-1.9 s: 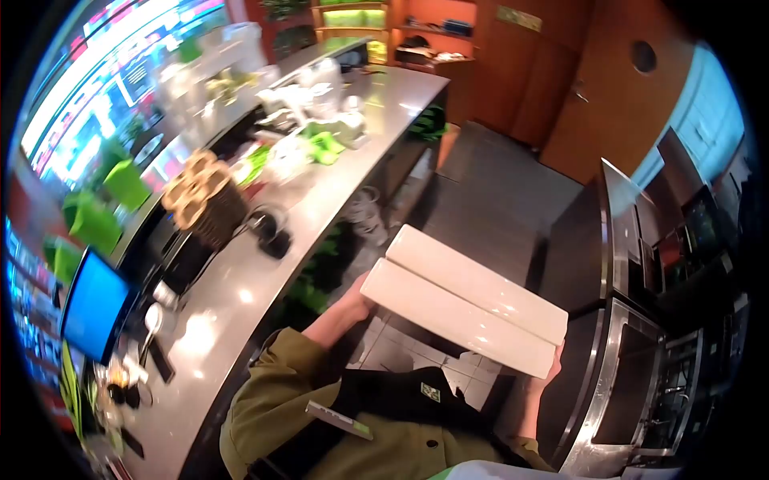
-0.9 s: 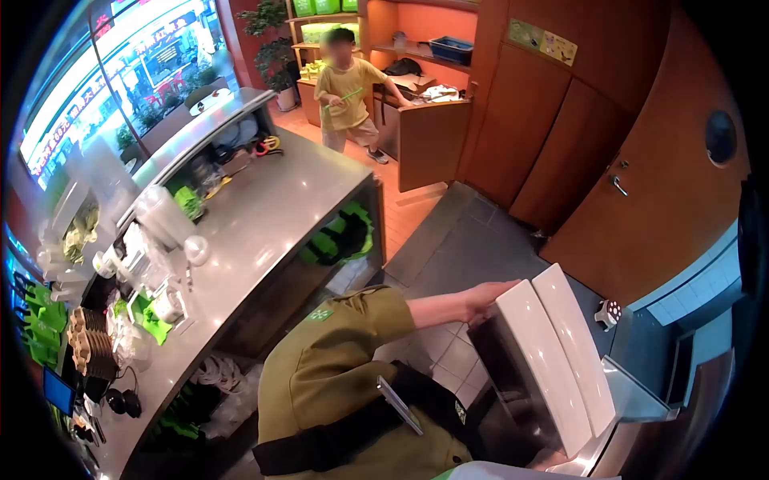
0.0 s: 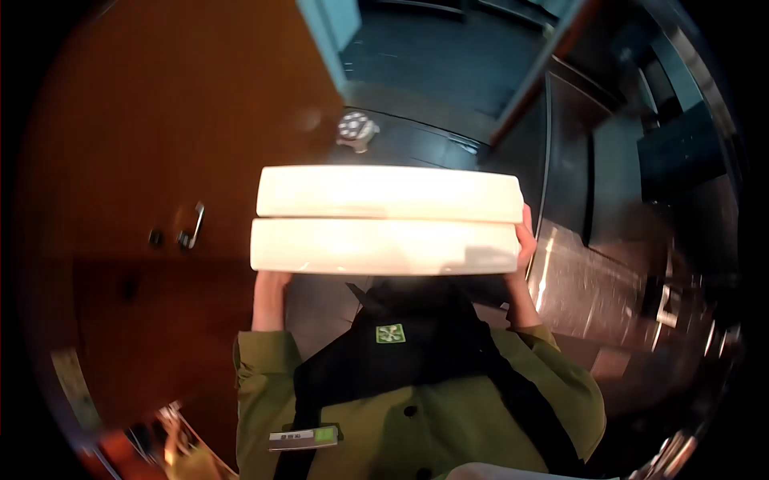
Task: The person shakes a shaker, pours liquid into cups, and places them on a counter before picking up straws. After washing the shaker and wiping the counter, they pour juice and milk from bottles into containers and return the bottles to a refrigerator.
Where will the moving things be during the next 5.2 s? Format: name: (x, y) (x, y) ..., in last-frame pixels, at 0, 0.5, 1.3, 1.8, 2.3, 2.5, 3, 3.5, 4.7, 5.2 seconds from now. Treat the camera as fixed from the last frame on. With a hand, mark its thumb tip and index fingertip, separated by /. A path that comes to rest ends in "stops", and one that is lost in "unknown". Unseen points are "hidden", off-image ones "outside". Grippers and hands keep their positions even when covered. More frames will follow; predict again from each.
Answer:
clear dispenser container with dark red juice: (465, 221) (435, 58) outside outside (648, 41) (666, 58) (695, 93) (709, 119) stops
clear dispenser container with pale yellow juice: hidden hidden hidden hidden (653, 46) (669, 62) (696, 97) (710, 120) stops
long white container lid: (384, 246) (433, 31) outside outside (656, 53) (674, 70) (701, 105) (711, 121) (716, 115) hidden
long white container lid: (390, 193) outside outside outside (663, 43) (679, 60) (706, 98) (717, 117) stops
left hand: (280, 217)/(292, 212) (378, 3)/(382, 9) outside outside (653, 38)/(650, 40) (669, 51)/(668, 53) (698, 87)/(696, 89) (706, 108)/(706, 110) (720, 126)/(720, 126) unknown
right hand: (501, 229)/(498, 210) (506, 34)/(519, 33) outside outside/(607, 2) (660, 48)/(663, 51) (677, 71)/(680, 73) (703, 107)/(704, 109) (718, 127)/(719, 128) stops

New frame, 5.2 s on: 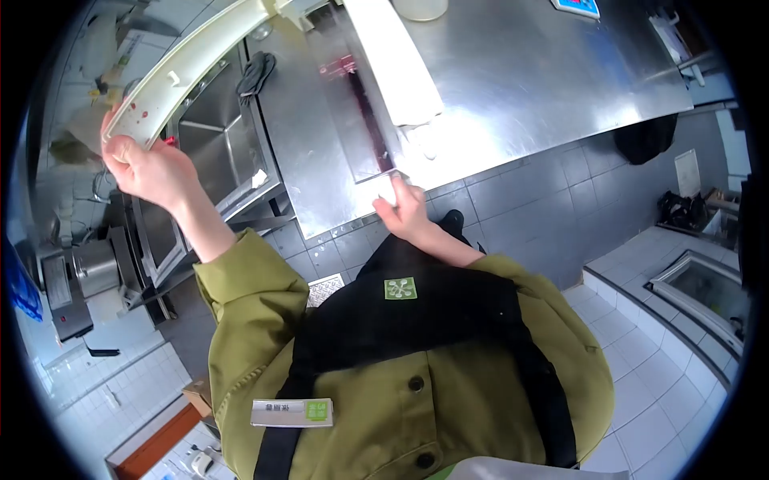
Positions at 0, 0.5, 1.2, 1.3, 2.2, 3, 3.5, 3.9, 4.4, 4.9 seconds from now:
clear dispenser container with dark red juice: (352, 106) (375, 101) stops
clear dispenser container with pale yellow juice: (396, 96) (419, 84) (479, 91) (479, 93) (471, 90) (482, 97) (525, 93) (541, 86) stops
long white container lid: (186, 66) (311, 124) stops
long white container lid: (394, 58) (405, 51) (500, 62) (501, 64) (493, 58) (488, 59) (504, 77) (517, 94) (443, 88) (457, 93)
small steel refrigerator door: hidden hidden hidden hidden hidden hidden hidden (660, 151) (645, 123) (684, 165)
left hand: (107, 145)/(115, 112) (275, 177)/(271, 170) (498, 156)/(491, 147) (501, 155)/(495, 145) (255, 179)/(253, 183) (558, 205)/(570, 167) unknown
right hand: (370, 203)/(386, 190) (430, 126)/(435, 132) (533, 156)/(530, 163) (533, 157)/(534, 163) (538, 158)/(530, 175) (534, 175)/(529, 174) (594, 162)/(592, 165) (628, 144)/(623, 140) (658, 130)/(639, 120) (678, 184)/(670, 189)

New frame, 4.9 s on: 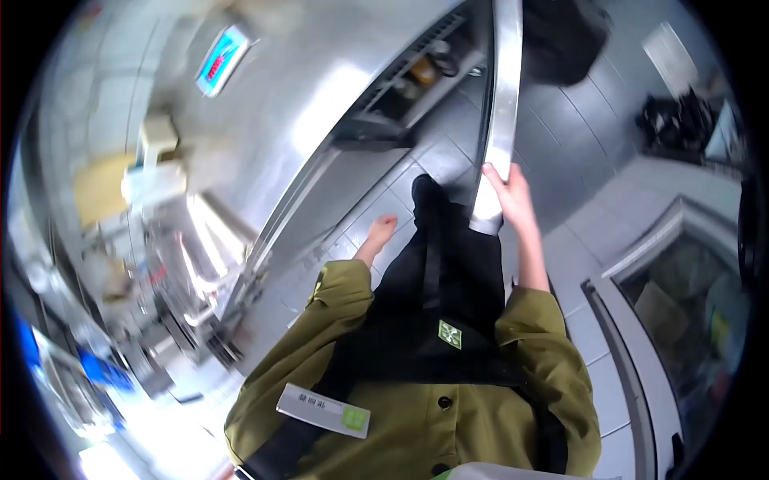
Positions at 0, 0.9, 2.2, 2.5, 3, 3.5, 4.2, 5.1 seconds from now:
small steel refrigerator door: (501, 108) (565, 92) hidden (578, 77) (439, 169) (438, 87) stops
plastic bottle of dark red juice: (441, 56) (441, 56) hidden (461, 98) (379, 187) (277, 319) (217, 356) (176, 347)
white bottle cap: hidden (426, 49) hidden (417, 111) (379, 125) (241, 299) (118, 286) (171, 155)
left hand: (396, 218)/(396, 216) (402, 93)/(386, 94) unknown
right hand: (487, 163)/(500, 166) (682, 108)/(684, 105) unknown

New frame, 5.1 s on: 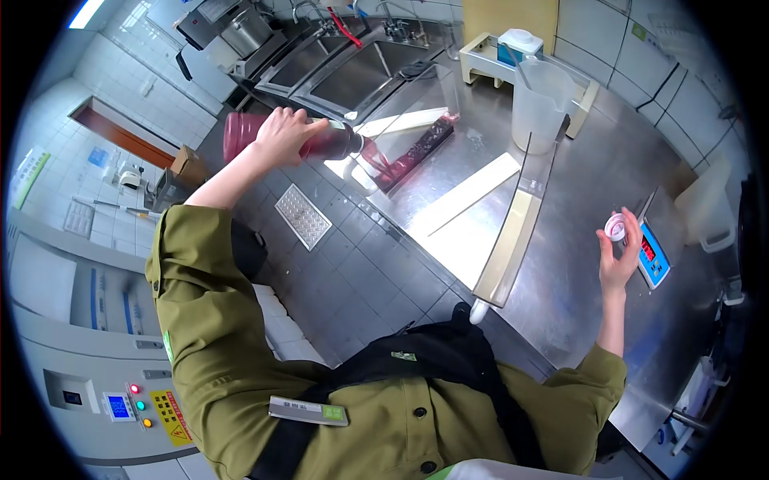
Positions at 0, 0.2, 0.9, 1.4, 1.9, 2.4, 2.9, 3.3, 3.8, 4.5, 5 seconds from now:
plastic bottle of dark red juice: (292, 138) (301, 122) (307, 104) (302, 111) (285, 132) (276, 169) (293, 228) (363, 411) outside outside hidden
white bottle cap: (616, 227) (617, 241) (614, 253) (616, 249) (607, 237) (563, 208) (322, 169) (412, 447) outside outside hidden
large black trash bag: (607, 466) (607, 466) (607, 466) (607, 466) (607, 466) (607, 466) (607, 466) (607, 466) (607, 466) (630, 447) (639, 449)
left hand: (296, 152)/(322, 124) (306, 136)/(338, 118) (323, 117)/(350, 112) (312, 116)/(344, 110) (295, 145)/(326, 120) (283, 183)/(297, 141) (299, 245)/(285, 199) (340, 428)/(383, 382) outside (648, 456)/(648, 453) (660, 464)/(662, 459)
right hand: (601, 231)/(625, 217) (603, 245)/(626, 231) (602, 257)/(623, 242) (603, 253)/(625, 238) (591, 245)/(618, 229) (540, 223)/(570, 188) (324, 190)/(330, 156) (419, 457)/(412, 438) outside outside (637, 471)/(634, 465)

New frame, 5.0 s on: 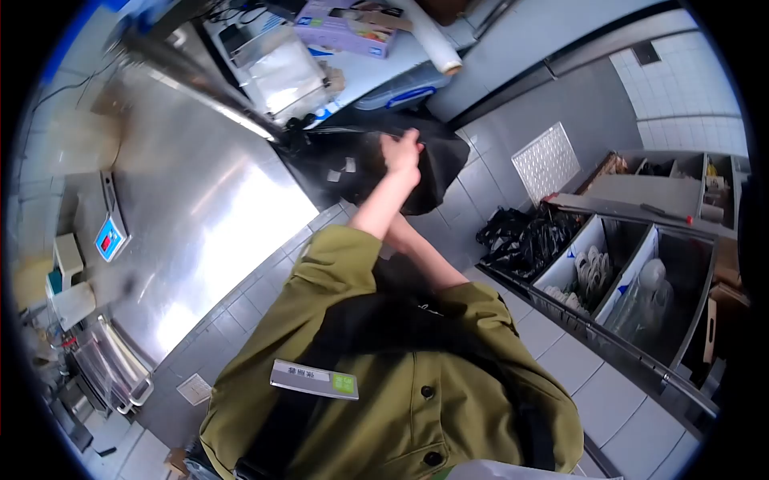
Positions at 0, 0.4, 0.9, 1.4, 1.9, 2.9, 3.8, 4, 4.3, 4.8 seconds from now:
tall steel refrigerator door: hidden hidden (663, 25) hidden (723, 114) (663, 45) stops
plastic bottle of pale yellow juice: hidden hidden hidden hidden hidden hidden (703, 101) (687, 112) (681, 150) (674, 233)
small white label sticker: hidden hidden hidden hidden hidden hidden (688, 80) (687, 101) (689, 131) (636, 228)
left hand: (411, 130)/(401, 127) (437, 113)/(413, 103) (660, 104)/(661, 91) (676, 45)/(675, 39) (706, 141)/(704, 141) (699, 206)/(693, 220) (689, 106)/(672, 86) (678, 114)/(661, 101) (666, 157)/(646, 139) (646, 249)/(627, 220)
right hand: (376, 205)/(364, 208) (570, 200)/(564, 200) (664, 82)/(659, 78) (669, 67)/(665, 64) (678, 60)/(675, 53) unknown

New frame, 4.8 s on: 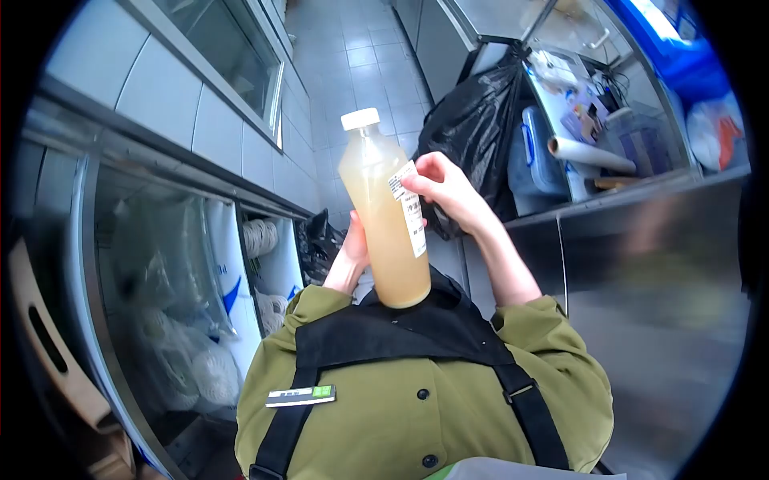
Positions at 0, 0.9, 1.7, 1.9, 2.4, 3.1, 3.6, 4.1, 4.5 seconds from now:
plastic bottle of pale yellow juice: (387, 214) outside outside outside outside outside outside outside outside
left hand: (345, 206)/(409, 192) outside outside outside outside outside outside outside outside
right hand: (406, 181)/(409, 172) outside outside outside outside outside outside outside outside

